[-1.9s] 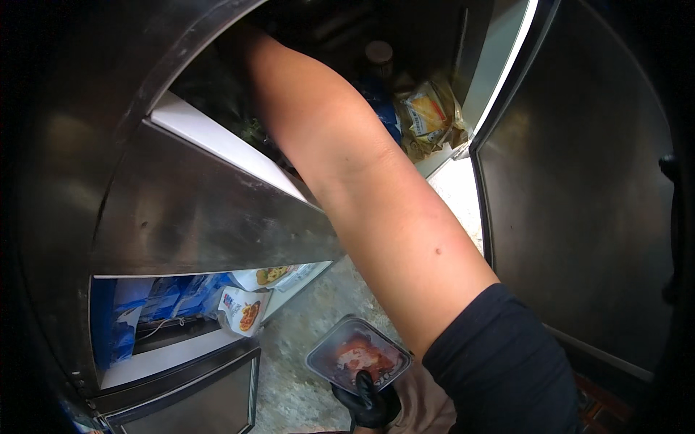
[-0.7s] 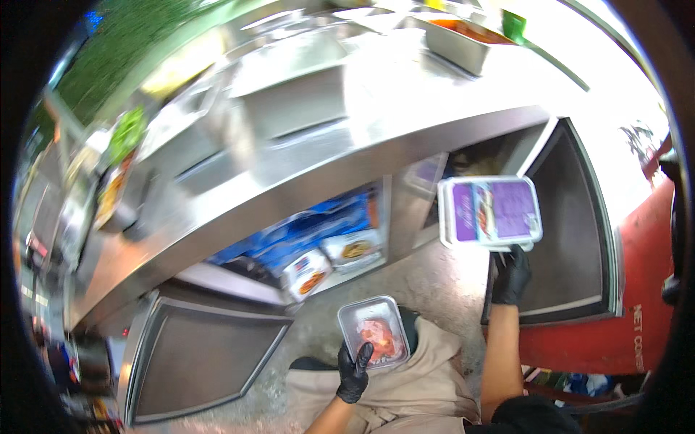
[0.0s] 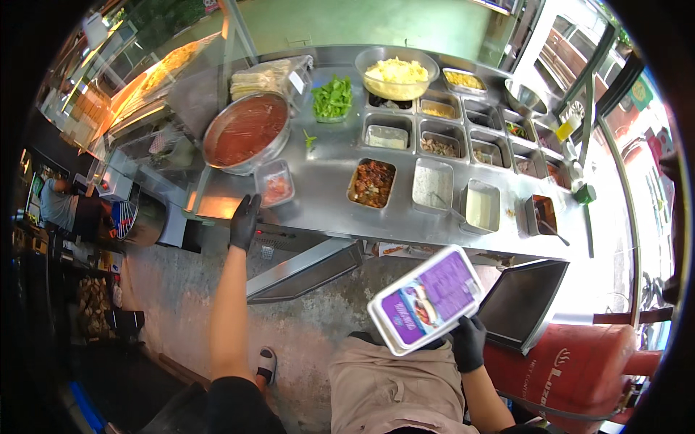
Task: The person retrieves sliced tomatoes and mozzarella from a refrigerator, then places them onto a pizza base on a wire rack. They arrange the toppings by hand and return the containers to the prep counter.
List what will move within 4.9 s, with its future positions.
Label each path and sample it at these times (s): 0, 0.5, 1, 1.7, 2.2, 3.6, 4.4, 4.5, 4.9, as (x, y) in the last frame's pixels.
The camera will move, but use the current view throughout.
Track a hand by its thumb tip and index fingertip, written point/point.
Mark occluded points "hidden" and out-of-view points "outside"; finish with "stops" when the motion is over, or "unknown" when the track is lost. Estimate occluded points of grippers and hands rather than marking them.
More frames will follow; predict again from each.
small steel tomato pan: (275, 186) (275, 186) (275, 186) (275, 186) (275, 186) (280, 189) (112, 230) (104, 231) (104, 205)
clear plastic lid: (274, 182) (274, 182) (274, 182) (274, 182) (274, 182) (279, 186) (110, 229) (97, 231) (93, 215)
white cheese tub: (421, 304) (316, 250) (307, 231) (316, 205) (317, 186) stops
purple-labelled tub lid: (430, 296) (304, 240) (309, 196) (309, 196) (324, 181) hidden hidden hidden hidden
steel fridge door: (302, 272) (297, 306) (348, 307) (417, 269) hidden hidden hidden hidden hidden
left hand: (255, 200)/(257, 198) (279, 314)/(267, 305) (319, 342)/(321, 336) (302, 239)/(310, 239) (314, 222)/(323, 193) (294, 194)/(262, 185) (118, 241)/(98, 222) (106, 242)/(92, 223) (90, 226)/(95, 214)
right hand: (460, 319)/(457, 311) (343, 236)/(342, 239) (435, 283)/(439, 276) (514, 309)/(527, 312) (451, 277)/(451, 275) (340, 231)/(347, 225) (115, 211)/(118, 223) (107, 210)/(108, 224) (108, 180)/(102, 199)

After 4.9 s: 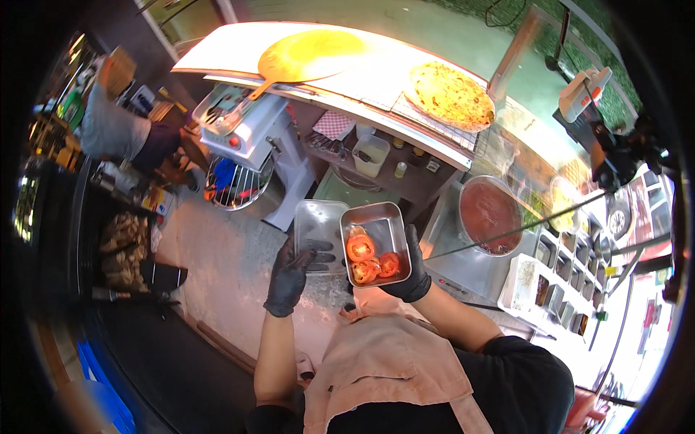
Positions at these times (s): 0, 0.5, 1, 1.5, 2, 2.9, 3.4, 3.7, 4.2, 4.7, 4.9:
small steel tomato pan: (376, 244) (384, 162) (412, 144) (419, 160) (432, 157) (415, 121) (412, 135) (418, 144) (421, 130) (415, 117) (412, 119)
clear plastic lid: (321, 235) (369, 127) (416, 118) (407, 132) (422, 129) (425, 98) (402, 108) (410, 116) (411, 104) (428, 93) (427, 95)
tomato slice: (359, 247) (374, 151) (410, 128) (434, 97) (432, 107) (434, 98) stops
left hand: (314, 251)/(314, 229) (367, 162)/(373, 131) (391, 132)/(415, 117) (434, 91)/(435, 94) (433, 100)/(437, 100) (398, 115)/(419, 110) (416, 79)/(424, 79) (421, 80)/(426, 82) (418, 85)/(426, 84) (401, 110)/(416, 106) (401, 111)/(413, 108)
right hand: (411, 223)/(359, 226) (416, 150)/(380, 145) (443, 143)/(414, 127) (444, 159)/(432, 152) (466, 169)/(445, 141) (442, 110)/(419, 104) (442, 131)/(419, 123) (448, 142)/(428, 135) (431, 124)/(432, 124) (441, 115)/(423, 103) (432, 117)/(422, 105)

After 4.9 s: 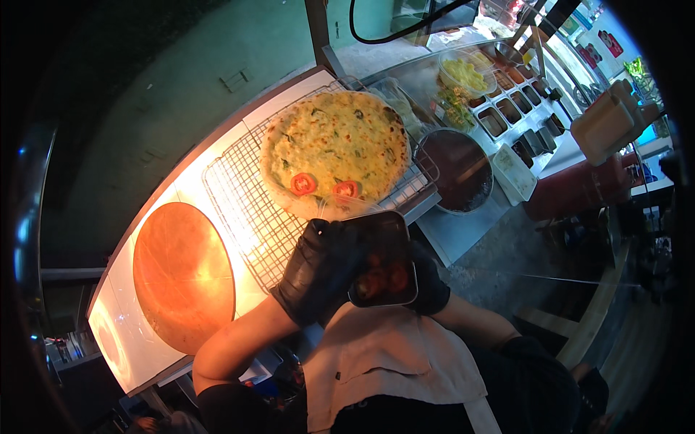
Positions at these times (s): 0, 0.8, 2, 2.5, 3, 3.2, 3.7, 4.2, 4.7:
small steel tomato pan: (381, 259) (390, 256) (402, 257) (391, 253) (382, 256) (384, 260) (406, 268) (427, 264) (416, 255)
clear plastic lid: (347, 208) (343, 234) (353, 230) (341, 228) (343, 213) (345, 215) (360, 247) (384, 239) (371, 233)
left hand: (359, 265)/(363, 246) (273, 157)/(271, 151) (289, 124)/(288, 117) (295, 123)/(299, 113) (357, 280)/(375, 259) (360, 292)/(377, 272) (346, 189)/(342, 175) (376, 179)/(377, 176) (381, 188)/(381, 174)
right hand: (404, 244)/(368, 233) (422, 234)/(380, 233) (436, 239)/(390, 236) (427, 229)/(380, 226) (381, 263)/(357, 241) (370, 298)/(371, 239) (430, 251)/(397, 241) (425, 296)/(422, 240) (448, 241)/(405, 230)

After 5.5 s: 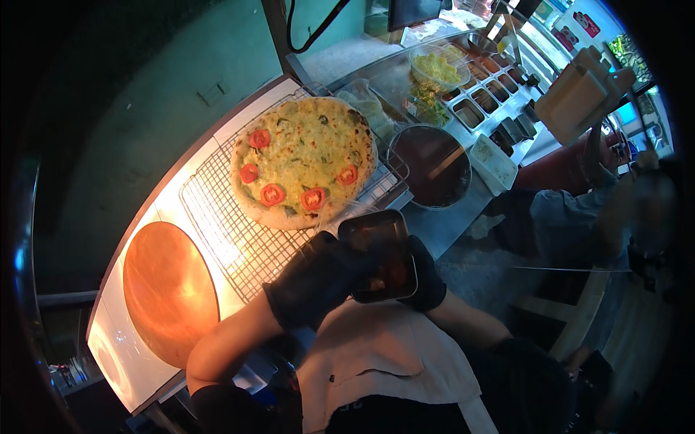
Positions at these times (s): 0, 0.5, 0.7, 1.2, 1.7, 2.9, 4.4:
small steel tomato pan: (379, 256) (396, 257) (398, 254) (394, 247) (378, 246) (391, 250) (390, 262)
clear plastic lid: (342, 219) (349, 236) (350, 234) (367, 199) (338, 204) (341, 234) (337, 246)
tomato slice: hidden hidden hidden hidden hidden (403, 263) (299, 119)
left hand: (355, 287)/(372, 262) (345, 134)/(343, 129) (351, 133)/(350, 125) (380, 244)/(385, 229) (375, 269)/(383, 255) (330, 110)/(329, 108) (295, 114)/(294, 109)
right hand: (380, 275)/(362, 239) (416, 264)/(389, 234) (421, 261)/(392, 231) (424, 226)/(379, 221) (366, 280)/(369, 228) (404, 260)/(387, 227) (427, 239)/(377, 235)

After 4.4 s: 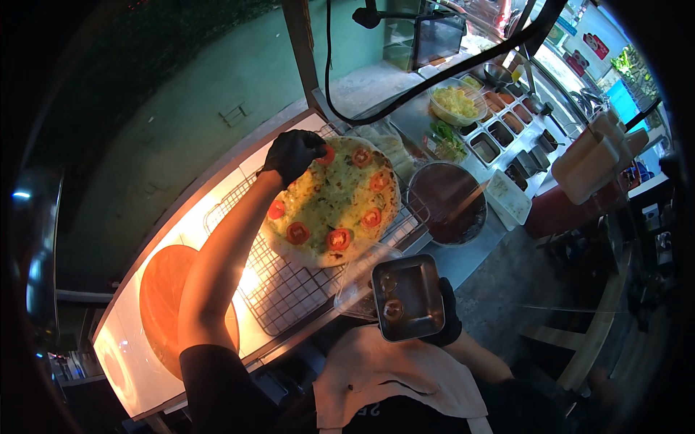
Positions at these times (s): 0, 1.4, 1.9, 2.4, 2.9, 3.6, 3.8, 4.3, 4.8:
small steel tomato pan: (408, 298) (512, 354) (548, 307) (498, 240) (487, 223) stops
clear plastic lid: (361, 282) (512, 347) (547, 303) (497, 238) (485, 222) stops
tomato slice: (325, 154) (288, 165) stops
lump of white cheese: hidden hidden hidden hidden hidden hidden hidden (527, 214) (513, 316)
left hand: (322, 149)/(320, 144) (496, 372)/(522, 351) (536, 326)/(557, 292) (496, 252)/(496, 220) (505, 219)/(487, 205) (491, 216)/(481, 211) (493, 211)/(483, 208) (536, 222)/(526, 218) (514, 325)/(506, 328)
right hand: (443, 277)/(396, 271) (517, 356)/(504, 334) (544, 299)/(531, 291) (516, 229)/(514, 220) (497, 201)/(487, 195) (494, 201)/(486, 197) (497, 203)/(491, 199) (528, 205)/(516, 206) (522, 312)/(505, 314)

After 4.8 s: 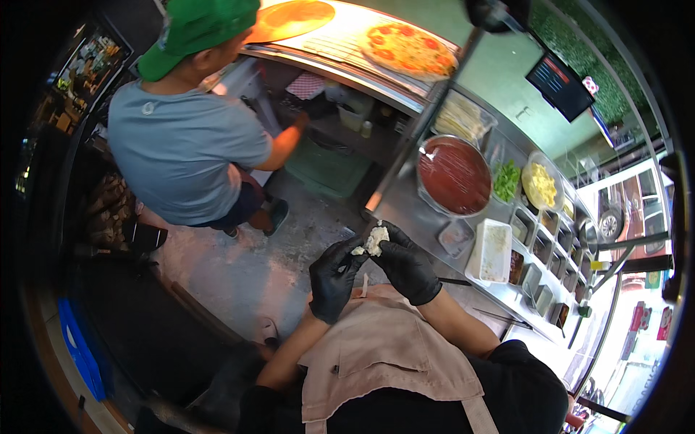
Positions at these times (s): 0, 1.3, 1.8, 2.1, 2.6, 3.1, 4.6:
lump of white cheese: (377, 240) (356, 108) (359, 99) (368, 91) (378, 107) (379, 109) (379, 67)
small piece of white cheese: hidden hidden hidden (366, 70) (401, 52) (413, 75) (409, 61)
left hand: (364, 260)/(359, 239) (348, 100)/(359, 91) (351, 87)/(365, 77) (368, 77)/(377, 73) (401, 58)/(407, 56) (411, 75)/(418, 76) (366, 77)/(379, 63)
right hand: (386, 243)/(377, 224) (364, 102)/(361, 100) (364, 102)/(366, 100) (373, 90)/(378, 89) (385, 102)/(384, 102) (385, 107)/(387, 106) (382, 66)/(386, 59)

